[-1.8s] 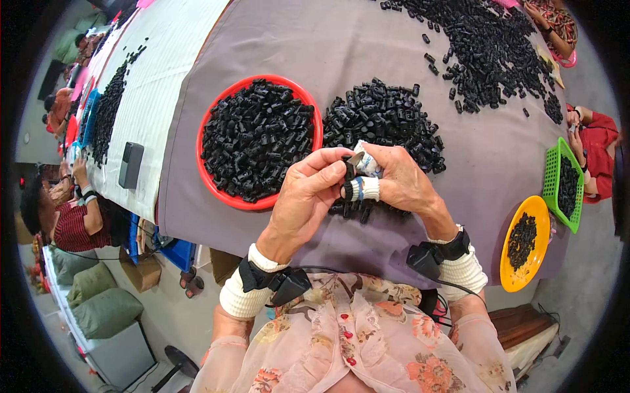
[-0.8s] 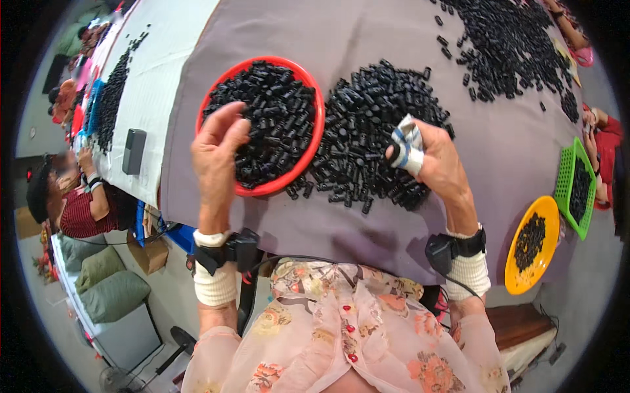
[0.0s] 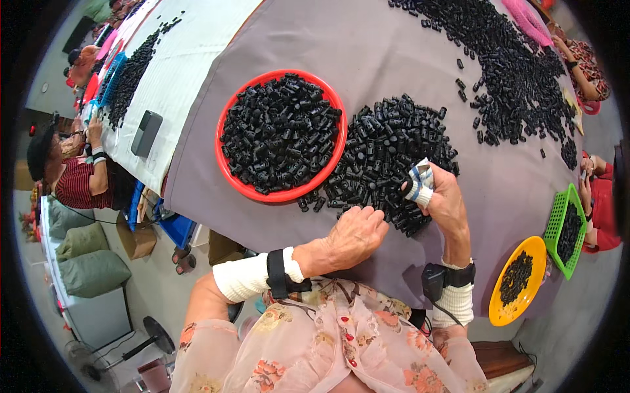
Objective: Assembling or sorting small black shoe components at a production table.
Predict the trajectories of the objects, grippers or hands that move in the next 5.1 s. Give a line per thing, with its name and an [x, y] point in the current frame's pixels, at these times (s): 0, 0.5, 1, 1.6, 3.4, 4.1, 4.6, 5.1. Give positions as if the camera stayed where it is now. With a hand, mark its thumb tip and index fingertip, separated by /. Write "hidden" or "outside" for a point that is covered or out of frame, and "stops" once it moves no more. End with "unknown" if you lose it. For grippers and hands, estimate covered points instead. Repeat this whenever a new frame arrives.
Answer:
small cloth-wrapped trimming blade: [423, 168] [387, 139] [383, 123] [379, 137] [387, 151] [403, 146] stops
small black plastic shoe component: hidden [351, 146] [360, 139] [367, 150] [378, 160] [377, 155] [376, 161] [378, 167]
left hand: [374, 231]/[374, 230] [338, 138]/[352, 133] [346, 133]/[358, 122] [357, 142]/[369, 130] [365, 149]/[380, 141] [362, 146]/[376, 139] [363, 143]/[374, 144] [366, 152]/[379, 153]
right hand: [403, 187]/[413, 187] [367, 171]/[381, 153] [360, 156]/[375, 141] [362, 170]/[377, 149] [370, 177]/[384, 162] [374, 171]/[385, 160] [376, 173]/[382, 163] [375, 171]/[389, 167]

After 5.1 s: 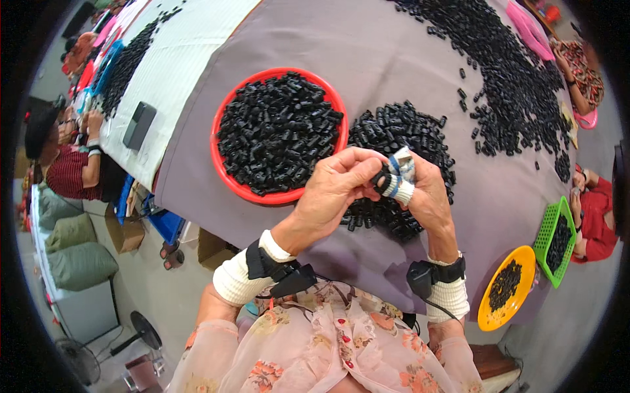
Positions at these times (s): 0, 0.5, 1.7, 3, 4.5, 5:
small cloth-wrapped trimming blade: [404, 159] [405, 156] [435, 149] [411, 159] [402, 161] [405, 164]
small black plastic shoe component: [380, 176] [361, 164] hidden hidden hidden hidden
left hand: [370, 160]/[382, 161] [349, 154]/[366, 153] [278, 134]/[279, 120] [360, 165]/[368, 152] [354, 153]/[364, 150] [359, 166]/[367, 150]
right hand: [377, 179]/[390, 176] [375, 181]/[389, 169] [405, 164]/[413, 165] [379, 180]/[388, 165] [372, 180]/[378, 162] [372, 182]/[379, 167]

